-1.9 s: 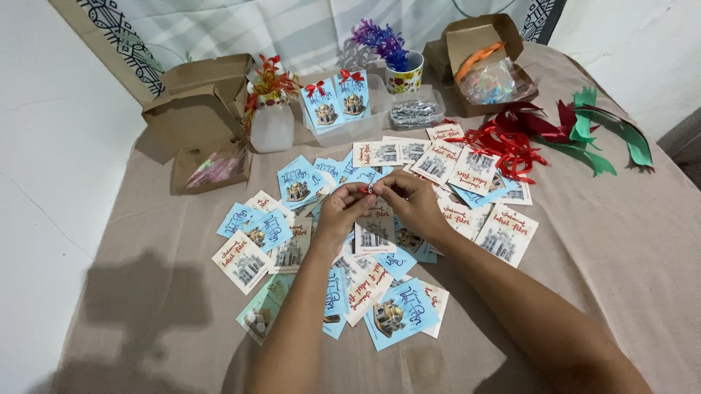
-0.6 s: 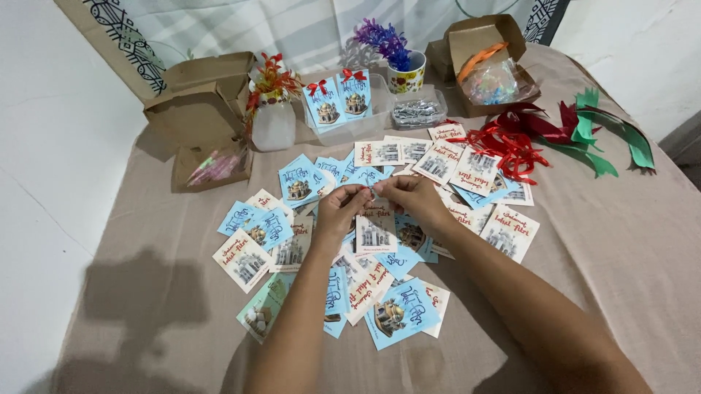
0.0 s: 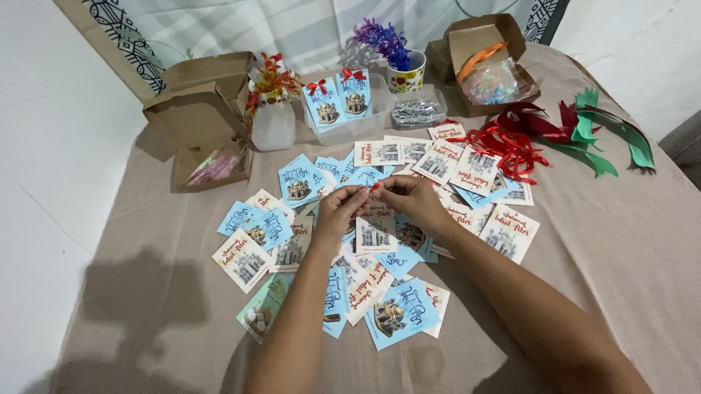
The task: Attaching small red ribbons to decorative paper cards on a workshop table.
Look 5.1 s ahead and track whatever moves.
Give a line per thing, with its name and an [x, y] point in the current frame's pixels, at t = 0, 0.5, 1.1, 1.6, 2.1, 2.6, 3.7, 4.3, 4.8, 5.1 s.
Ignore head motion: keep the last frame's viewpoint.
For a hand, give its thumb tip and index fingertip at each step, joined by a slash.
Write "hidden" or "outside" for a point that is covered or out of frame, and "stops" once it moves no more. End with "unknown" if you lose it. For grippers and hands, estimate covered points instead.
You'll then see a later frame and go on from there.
small red ribbon bow: [373, 189] [373, 190] [376, 190] [372, 187] [375, 188] [369, 193] [385, 200] [386, 197] [388, 200] [378, 198]
left hand: [366, 191]/[370, 192] [369, 190]/[374, 193] [372, 190]/[375, 193] [363, 188]/[369, 191] [367, 190]/[371, 193] [381, 196]/[379, 197] [383, 202]/[383, 201] [380, 199]/[381, 195] [382, 202]/[384, 198] [377, 197]/[377, 195]
right hand: [375, 193]/[374, 190] [373, 191]/[373, 192] [376, 191]/[375, 190] [380, 184]/[376, 185] [381, 183]/[378, 180] [380, 185]/[376, 186] [379, 185]/[377, 192] [385, 180]/[383, 191] [387, 179]/[384, 194] [380, 185]/[378, 198]

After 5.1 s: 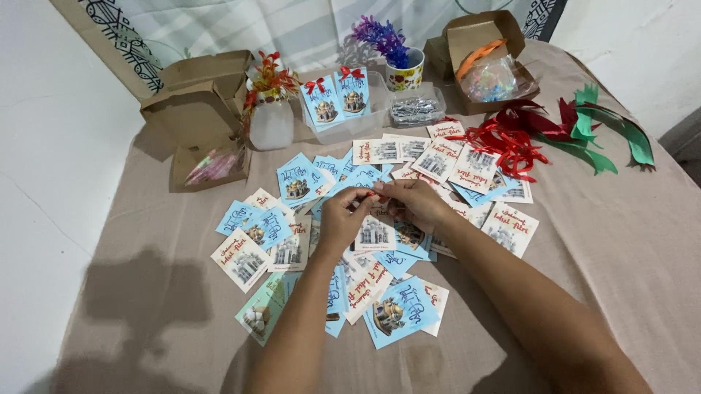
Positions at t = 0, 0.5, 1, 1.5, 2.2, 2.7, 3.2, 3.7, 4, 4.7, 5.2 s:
small red ribbon bow: [377, 197] [374, 195] [372, 189] [390, 173] [387, 178] [369, 193] stops
cream Idul Fitri greeting card: [375, 227] [375, 227] [375, 227] [374, 224] [380, 220] [366, 208] [367, 214] [371, 216] [372, 216] [374, 210] [378, 212]
left hand: [376, 196]/[375, 194] [373, 194]/[373, 193] [372, 196]/[372, 188] [379, 212]/[360, 191] [366, 198]/[364, 198] [347, 182]/[349, 179] [355, 182]/[357, 178] [359, 186]/[363, 182] [363, 187]/[364, 182] [359, 183]/[362, 179] [365, 186]/[369, 182]
right hand: [378, 184]/[377, 196] [377, 187]/[375, 195] [381, 186]/[379, 184] [396, 171]/[393, 169] [391, 176]/[391, 170] [376, 197]/[370, 180] [368, 204]/[362, 189] [368, 199]/[367, 191] [371, 199]/[370, 191] [375, 188]/[374, 182] [378, 187]/[375, 182]

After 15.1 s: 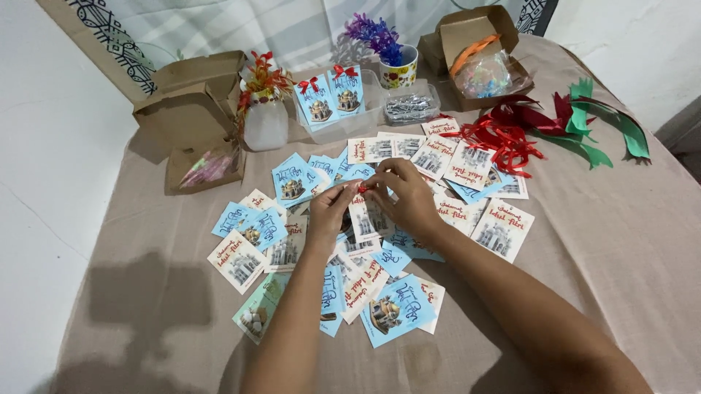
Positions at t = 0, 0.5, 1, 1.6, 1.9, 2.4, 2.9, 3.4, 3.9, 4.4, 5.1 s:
small red ribbon bow: [363, 188] [363, 188] [366, 188] [362, 188] [365, 188] [365, 188] [362, 187] [365, 191] [363, 202] stops
left hand: [354, 183]/[359, 177] [354, 183]/[359, 178] [356, 184]/[361, 177] [352, 182]/[357, 177] [358, 181]/[362, 177] [357, 183]/[363, 177] [353, 182]/[357, 177] [339, 177]/[359, 187] [358, 188]/[360, 189] stops
right hand: [371, 187]/[370, 181] [367, 186]/[368, 185] [372, 183]/[373, 182] [371, 187]/[369, 183] [372, 184]/[372, 183] [374, 184]/[374, 183] [376, 179]/[377, 168] [369, 190]/[367, 185] [365, 199]/[364, 197] [365, 198]/[364, 196] [362, 203]/[362, 182]

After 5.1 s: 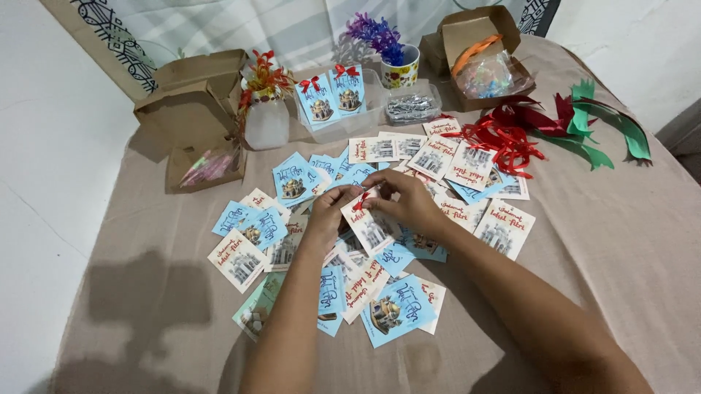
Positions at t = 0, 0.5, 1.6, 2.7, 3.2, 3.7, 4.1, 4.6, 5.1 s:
small red ribbon bow: [360, 202] [356, 203] [360, 197] [365, 189] [365, 187] stops
cream Idul Fitri greeting card: [371, 223] [365, 226] [371, 223] [372, 216] [370, 216] [365, 217] [365, 214] stops
right hand: [363, 203]/[363, 182] [367, 200]/[363, 193] [365, 199]/[366, 194] [373, 186]/[373, 182] [373, 184]/[371, 179] [375, 176]/[369, 179] [371, 184]/[368, 181] [373, 185]/[369, 182] [371, 197]/[372, 178]

